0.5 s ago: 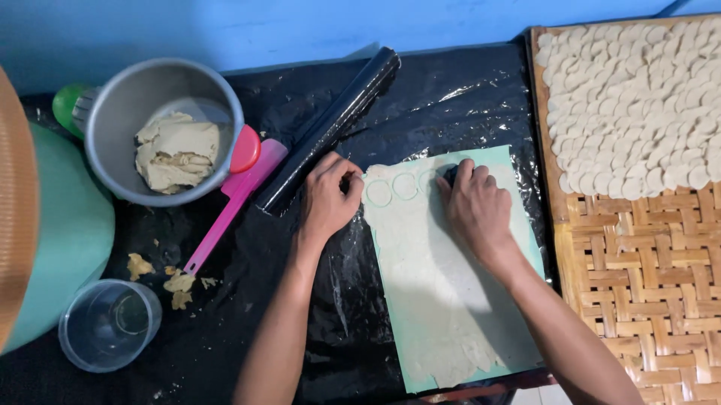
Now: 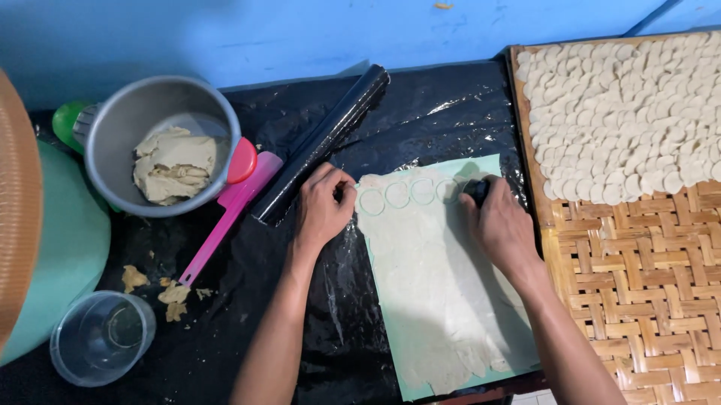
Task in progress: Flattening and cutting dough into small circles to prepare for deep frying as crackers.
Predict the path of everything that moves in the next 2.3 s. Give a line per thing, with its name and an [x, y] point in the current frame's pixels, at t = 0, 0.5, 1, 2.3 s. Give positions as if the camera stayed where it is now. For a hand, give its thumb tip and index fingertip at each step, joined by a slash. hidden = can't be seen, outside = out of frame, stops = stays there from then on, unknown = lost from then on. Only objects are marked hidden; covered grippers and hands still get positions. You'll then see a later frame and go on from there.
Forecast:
small dark round dough cutter: [477, 190] [466, 187] [516, 186] [380, 226]
right hand: [464, 197]/[491, 188] [453, 191]/[480, 187] [501, 190]/[527, 180] [371, 241]/[390, 214]

